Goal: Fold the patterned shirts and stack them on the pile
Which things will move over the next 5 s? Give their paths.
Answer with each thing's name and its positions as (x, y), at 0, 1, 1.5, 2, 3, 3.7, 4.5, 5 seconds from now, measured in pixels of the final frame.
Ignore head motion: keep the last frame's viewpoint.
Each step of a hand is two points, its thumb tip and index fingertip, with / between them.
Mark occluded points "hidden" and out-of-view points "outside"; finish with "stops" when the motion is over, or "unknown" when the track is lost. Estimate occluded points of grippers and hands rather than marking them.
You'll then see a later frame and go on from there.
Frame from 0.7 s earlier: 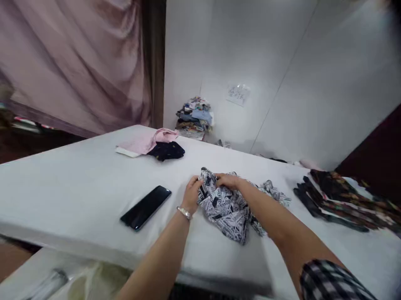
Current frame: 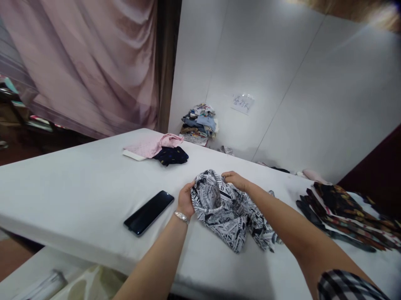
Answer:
black-and-white newspaper-print shirt: (227, 210) (252, 184) (243, 117) (256, 196) (240, 199) (243, 194) (242, 201) (239, 197)
left hand: (197, 182)/(203, 179) (222, 138)/(220, 138) unknown
right hand: (223, 181)/(222, 183) (272, 140)/(267, 141) (339, 71)/(310, 78) (305, 183)/(304, 182) (262, 235)/(253, 232) (263, 235)/(257, 238) (288, 264)/(282, 267) (287, 250)/(279, 250)

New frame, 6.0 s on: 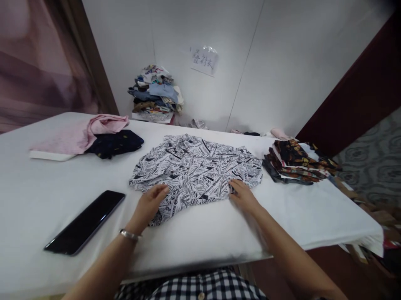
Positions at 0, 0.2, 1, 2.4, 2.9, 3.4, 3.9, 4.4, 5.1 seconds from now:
black-and-white newspaper-print shirt: (194, 173) (194, 171) (196, 179) (200, 192) (194, 169) (185, 169) (192, 170) (191, 182) (192, 180)
left hand: (170, 189)/(169, 190) (175, 201)/(175, 198) (164, 203)/(167, 196) (144, 235)/(150, 231) (157, 177)/(157, 178) (153, 170)/(145, 166) (143, 189)/(144, 176) (134, 207)/(136, 191) (162, 185)/(164, 185)
right hand: (231, 193)/(227, 184) (231, 188)/(227, 190) (264, 202)/(263, 193) unknown

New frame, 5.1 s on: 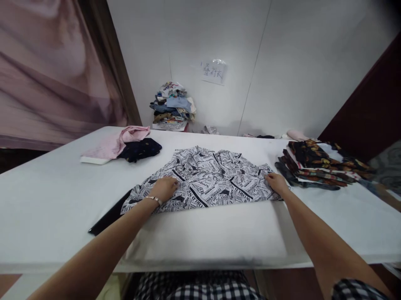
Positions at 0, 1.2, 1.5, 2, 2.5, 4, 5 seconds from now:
black-and-white newspaper-print shirt: (204, 182) (211, 180) (214, 179) (209, 179) (207, 179) (210, 179) (199, 178)
left hand: (177, 185)/(178, 185) (222, 151)/(219, 147) (225, 148)/(224, 147) (216, 148)/(223, 141) (187, 176)/(182, 173) unknown
right hand: (264, 176)/(264, 179) (248, 187)/(244, 183) (249, 186)/(245, 183) (254, 182)/(251, 178) (257, 182)/(257, 182) (257, 184)/(254, 175) (286, 182)/(281, 178)

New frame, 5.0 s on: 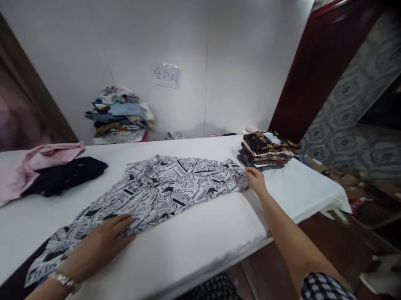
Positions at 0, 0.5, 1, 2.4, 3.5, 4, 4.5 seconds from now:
black-and-white newspaper-print shirt: (160, 192) (157, 192) (159, 192) (174, 200) (174, 201) (187, 202) (182, 197)
right hand: (246, 173)/(242, 169) (231, 193)/(224, 189) (233, 191)/(224, 187) (212, 212)/(203, 201) (185, 120)/(185, 124) unknown

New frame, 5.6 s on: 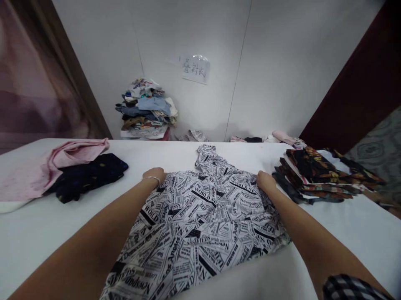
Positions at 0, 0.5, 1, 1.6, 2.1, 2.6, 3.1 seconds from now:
black-and-white newspaper-print shirt: (204, 223) (202, 216) (206, 213) (199, 221) (192, 235) (201, 227) (200, 247)
left hand: (167, 175)/(163, 179) (198, 159)/(192, 161) (208, 154)/(206, 152) (201, 148)/(194, 134) (218, 208)/(227, 186) (168, 181)/(174, 175) (154, 214)/(160, 217)
right hand: (258, 176)/(258, 178) (231, 195)/(227, 190) (231, 197)/(226, 188) (231, 197)/(227, 188) (222, 195)/(221, 193) (255, 139)/(259, 136) (347, 180)/(358, 172)

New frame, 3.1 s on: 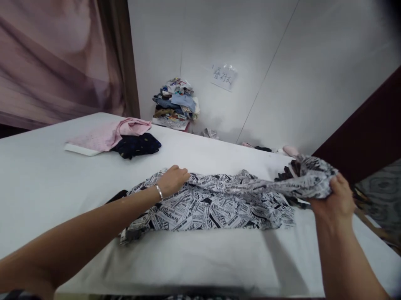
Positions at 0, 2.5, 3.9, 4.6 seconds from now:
black-and-white newspaper-print shirt: (213, 203) (198, 204) (203, 206) (212, 208)
left hand: (182, 178)/(185, 182) (180, 182)/(180, 183) (167, 186)/(164, 183) (172, 191)/(170, 182)
right hand: (326, 178)/(334, 173) (268, 193)/(273, 197) (264, 184)/(267, 190) (263, 187)/(263, 190)

